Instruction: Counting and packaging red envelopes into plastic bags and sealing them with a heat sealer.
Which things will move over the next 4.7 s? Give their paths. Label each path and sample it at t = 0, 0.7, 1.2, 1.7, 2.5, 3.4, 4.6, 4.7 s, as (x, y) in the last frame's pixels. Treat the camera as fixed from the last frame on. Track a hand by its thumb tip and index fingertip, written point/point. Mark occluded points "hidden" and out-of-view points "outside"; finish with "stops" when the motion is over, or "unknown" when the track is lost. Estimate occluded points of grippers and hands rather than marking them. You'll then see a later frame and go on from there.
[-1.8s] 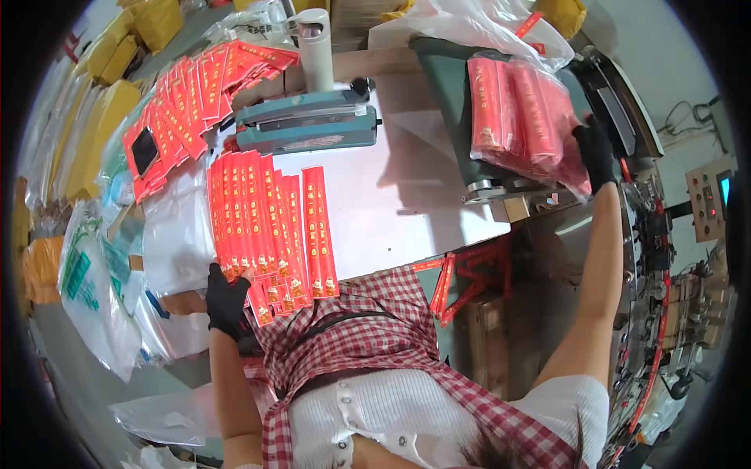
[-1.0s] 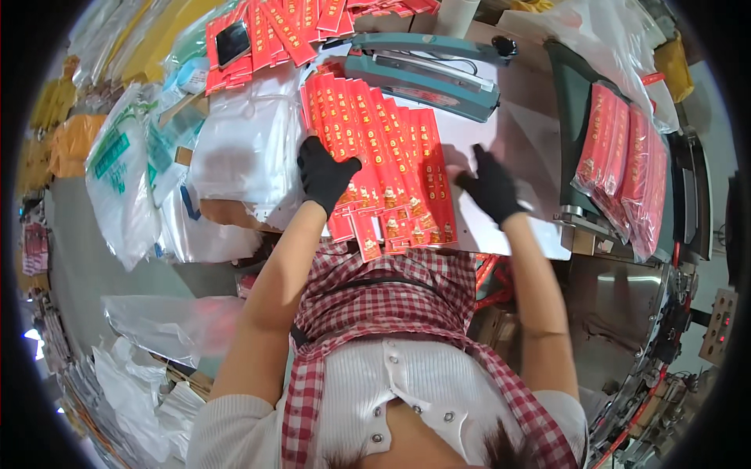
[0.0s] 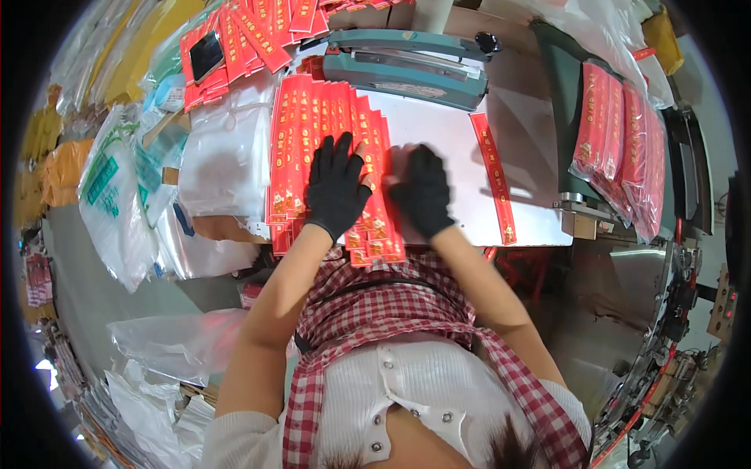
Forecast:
long red envelope: (494, 177) (503, 181) (535, 175) (535, 175) (535, 175) (535, 175) hidden hidden
left hand: (369, 178)/(360, 144) (383, 181)/(373, 146) (382, 180)/(375, 147) (373, 185)/(372, 153) (390, 198)/(389, 162) (398, 198)/(392, 165) (388, 207)/(384, 179) (388, 208)/(385, 180)
right hand: (405, 179)/(417, 148) (466, 168)/(481, 143) (478, 185)/(474, 158) (446, 190)/(443, 160) (441, 199)/(442, 170) (442, 197)/(439, 168) (406, 202)/(399, 174) (411, 202)/(405, 173)

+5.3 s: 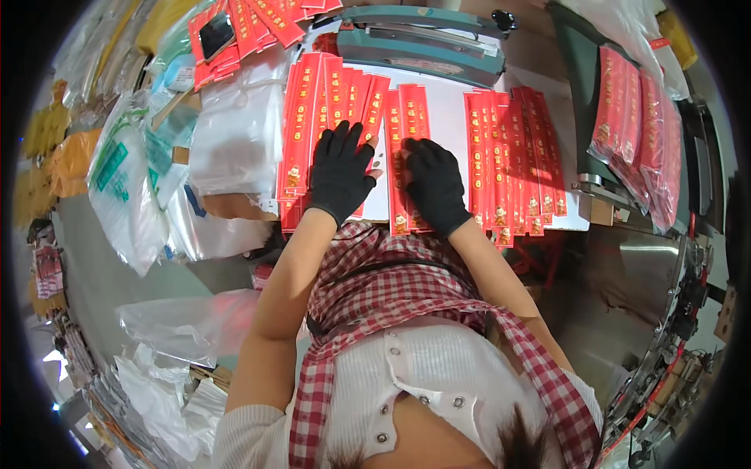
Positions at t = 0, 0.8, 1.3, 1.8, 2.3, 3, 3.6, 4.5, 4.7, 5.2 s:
bunch of red envelopes: (329, 135) (329, 139) (504, 160) stops
left hand: (378, 171)/(375, 136) (379, 176)/(369, 140) (374, 164)/(368, 136) (376, 168)/(364, 140) (369, 170)/(350, 139) (351, 177)/(343, 148) (387, 181)/(375, 149) (339, 171)/(325, 143) (348, 167)/(332, 142) (351, 176)/(345, 146)
right hand: (416, 178)/(408, 151) (429, 179)/(424, 152) (393, 175)/(397, 146) (459, 167)/(462, 141) (402, 170)/(401, 140) (377, 177)/(366, 152) (414, 177)/(411, 149) (355, 155)/(347, 130) (374, 203)/(371, 181) (438, 181)/(437, 161)

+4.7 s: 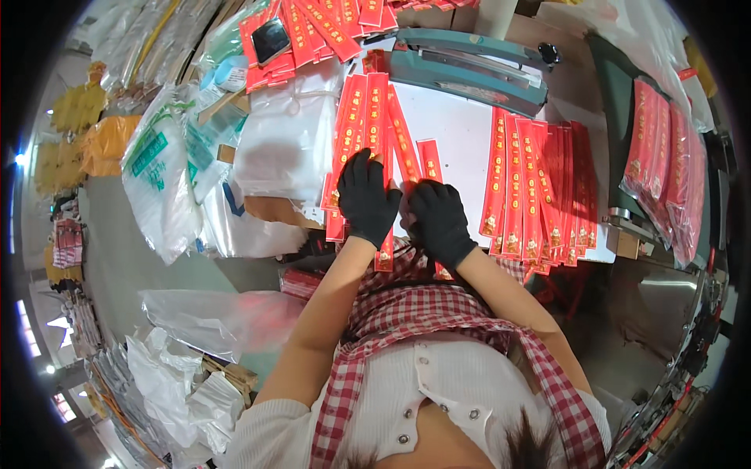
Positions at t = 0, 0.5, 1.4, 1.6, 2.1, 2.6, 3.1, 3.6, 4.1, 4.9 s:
long red envelope: hidden hidden (464, 132) (454, 151) (454, 151) (454, 151) (454, 151) (454, 151) (454, 151) hidden
left hand: (391, 183)/(378, 157) (394, 192)/(391, 162) (398, 182)/(381, 154) (402, 170)/(375, 149) (385, 177)/(365, 157) (385, 171)/(358, 153) (374, 173)/(351, 154) (380, 172)/(352, 156) (377, 178)/(351, 159) (410, 191)/(403, 167)
right hand: (413, 220)/(413, 198) (476, 203)/(477, 184) (482, 185)/(487, 159) (427, 177)/(424, 152) (414, 209)/(409, 184) (400, 204)/(393, 180) (394, 200)/(388, 179) (402, 220)/(392, 195) (421, 195)/(411, 173) (432, 192)/(429, 163)

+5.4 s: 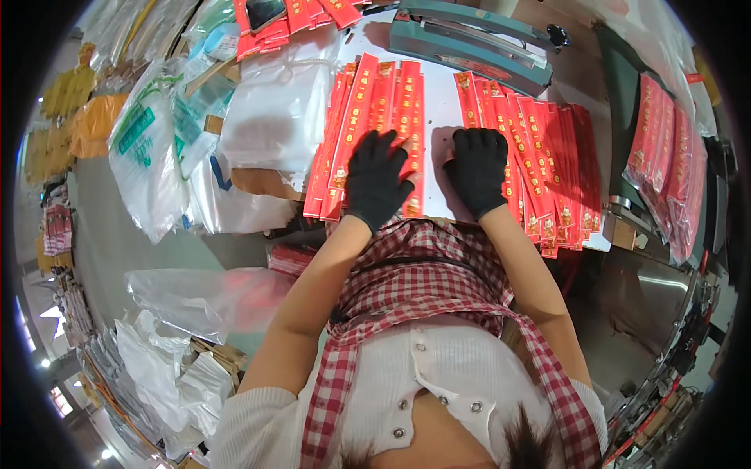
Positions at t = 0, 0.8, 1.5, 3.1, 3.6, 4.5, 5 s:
left hand: (414, 173)/(408, 139) (421, 173)/(418, 144) (419, 192)/(411, 155) (391, 185)/(378, 150) (389, 180)/(378, 148) (394, 174)/(382, 141) (382, 171)/(376, 142)
right hand: (450, 162)/(455, 141) (460, 156)/(464, 129) (423, 155)/(428, 134) (444, 154)/(447, 127) (414, 161)/(417, 134) (470, 140)/(470, 114) (441, 144)/(441, 124)

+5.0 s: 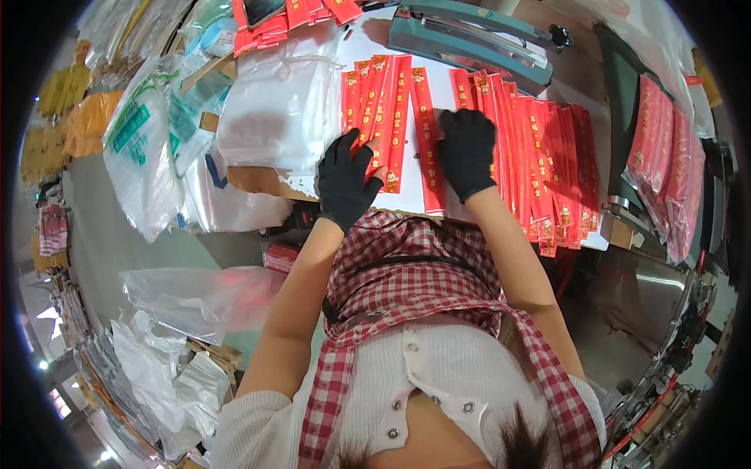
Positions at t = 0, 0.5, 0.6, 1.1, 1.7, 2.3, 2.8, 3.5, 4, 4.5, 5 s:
bunch of red envelopes: (530, 164) (530, 164) (530, 164) (530, 164) (530, 164) (530, 164) (530, 164) (530, 164) (478, 155) (481, 159) (458, 186)
small handful of red envelopes: hidden hidden hidden hidden hidden outside outside (407, 124) hidden hidden hidden
left hand: (380, 168)/(375, 138) (351, 163)/(354, 132) (346, 167)/(348, 133) (348, 161)/(343, 133) (362, 159)/(351, 132) (377, 157)/(360, 132) (385, 160)/(368, 137) (372, 113)/(382, 100) (395, 142)/(344, 117) (486, 132)/(433, 101) (396, 124)/(401, 117)
right hand: (441, 142)/(441, 121) (427, 156)/(428, 132) (412, 157)/(407, 130) (376, 168)/(365, 145) (391, 157)/(384, 130) outside outside (410, 123)/(408, 113) (491, 122)/(510, 110) (469, 151)/(496, 141) (385, 147)/(409, 134)

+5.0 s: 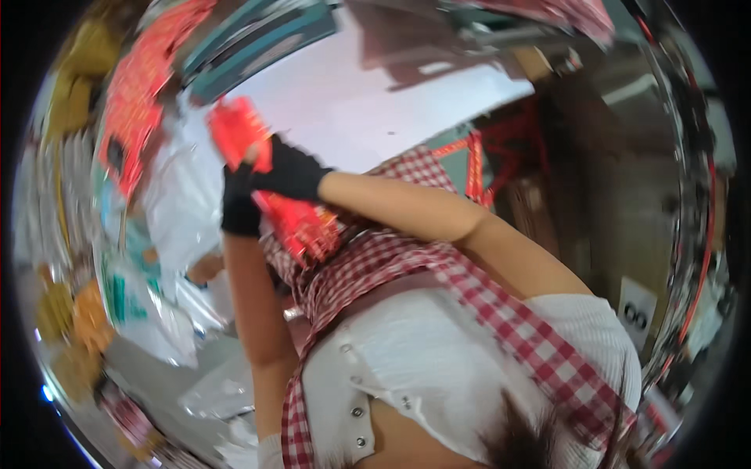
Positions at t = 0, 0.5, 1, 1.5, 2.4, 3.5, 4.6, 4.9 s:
bunch of red envelopes: (272, 182) (290, 180) (246, 199) (81, 213) (87, 148) (206, 253) (201, 254) (198, 256)
left hand: (250, 159)/(256, 147) (244, 152)/(257, 165) (258, 149)/(268, 138) (252, 176)/(177, 115) (250, 136)/(179, 106) (214, 219)/(193, 214) (172, 224)/(171, 229) (166, 248)/(159, 242)
right hand: (252, 183)/(273, 153) (260, 165)/(245, 161) (267, 169)/(255, 156) (247, 194)/(198, 57) (233, 183)/(184, 65) (244, 148)/(224, 147) (229, 151)/(220, 151) (227, 153)/(219, 155)

